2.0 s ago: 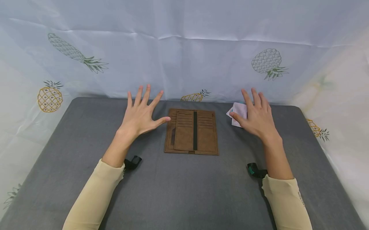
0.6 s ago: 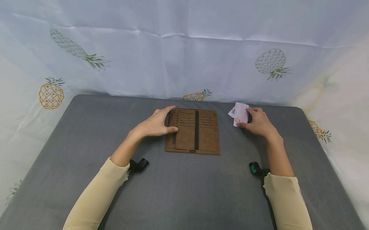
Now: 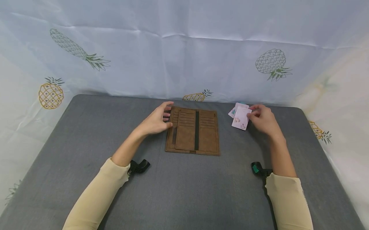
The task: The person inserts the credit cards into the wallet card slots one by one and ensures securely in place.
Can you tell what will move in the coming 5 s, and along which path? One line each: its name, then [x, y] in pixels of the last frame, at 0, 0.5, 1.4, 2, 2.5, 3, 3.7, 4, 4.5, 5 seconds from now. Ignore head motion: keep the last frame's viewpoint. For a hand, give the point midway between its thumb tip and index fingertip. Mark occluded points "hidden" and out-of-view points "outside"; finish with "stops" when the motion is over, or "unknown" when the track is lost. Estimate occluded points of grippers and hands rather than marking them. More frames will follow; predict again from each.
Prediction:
pink floral card: [242, 118] [231, 110] [212, 114] [210, 117] [208, 120] [207, 124] [206, 128] stops
right hand: [250, 112] [241, 105] [222, 108] [218, 112] [215, 115] [212, 123] [213, 129] [212, 129] [216, 123] [244, 110]

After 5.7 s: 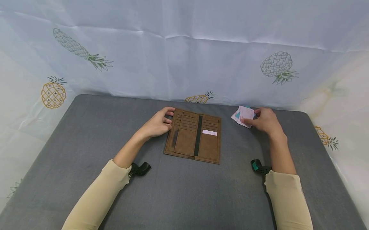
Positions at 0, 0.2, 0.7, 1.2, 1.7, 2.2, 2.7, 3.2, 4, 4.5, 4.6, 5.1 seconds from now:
brown leather wallet: [194, 135] [193, 135] [195, 137] [199, 139] [200, 139] [200, 141] stops
pink floral card: [246, 116] [247, 117] [232, 111] [204, 119] [199, 122] [196, 125] [194, 131] [194, 134] stops
left hand: [172, 117] [173, 117] [174, 118] [177, 121] stops
right hand: [252, 117] [253, 116] [244, 105] [215, 114] [209, 118] [206, 122] [202, 129] [201, 134] [228, 116] [247, 111] [249, 112] [253, 116]

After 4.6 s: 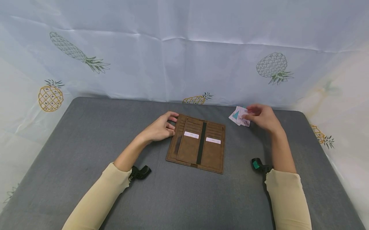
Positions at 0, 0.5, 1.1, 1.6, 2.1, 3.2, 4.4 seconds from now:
pink floral card: [244, 118] [246, 117] [242, 115] [220, 121] [214, 126] [214, 133] [214, 136]
right hand: [246, 112] [250, 116] [251, 109] [227, 114] [220, 119] [220, 133] [246, 113]

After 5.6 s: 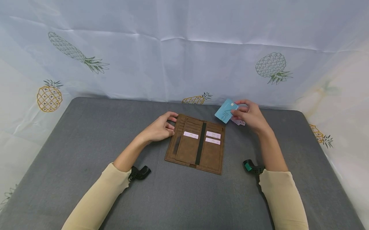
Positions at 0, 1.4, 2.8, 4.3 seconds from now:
blue card: [227, 111] [196, 125] [193, 132] [193, 132]
right hand: [234, 107] [202, 123] [197, 133] [245, 116]

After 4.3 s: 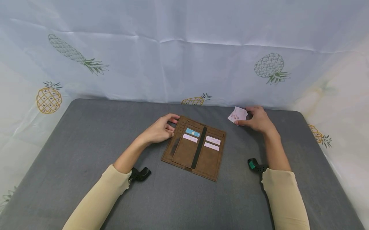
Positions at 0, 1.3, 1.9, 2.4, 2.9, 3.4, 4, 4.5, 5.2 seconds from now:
pink floral card: [240, 116] [216, 125] [216, 129] [215, 133] [214, 135] stops
pink floral card: [232, 118] [232, 118] [232, 118] [232, 118] [232, 118] [232, 118] [238, 116] [238, 117] [222, 114]
right hand: [244, 116] [222, 118] [222, 126] [222, 133] [221, 135] [232, 115] [243, 113] [243, 116] [229, 108]

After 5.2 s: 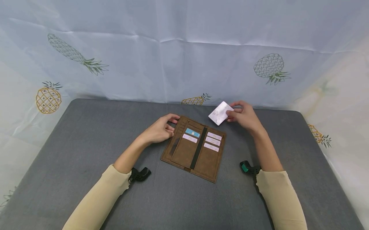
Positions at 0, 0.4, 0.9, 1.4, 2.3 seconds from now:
pink floral card: [221, 113] [204, 118] [201, 121] [198, 124] [195, 129]
right hand: [229, 109] [213, 115] [208, 119] [205, 123] [198, 132]

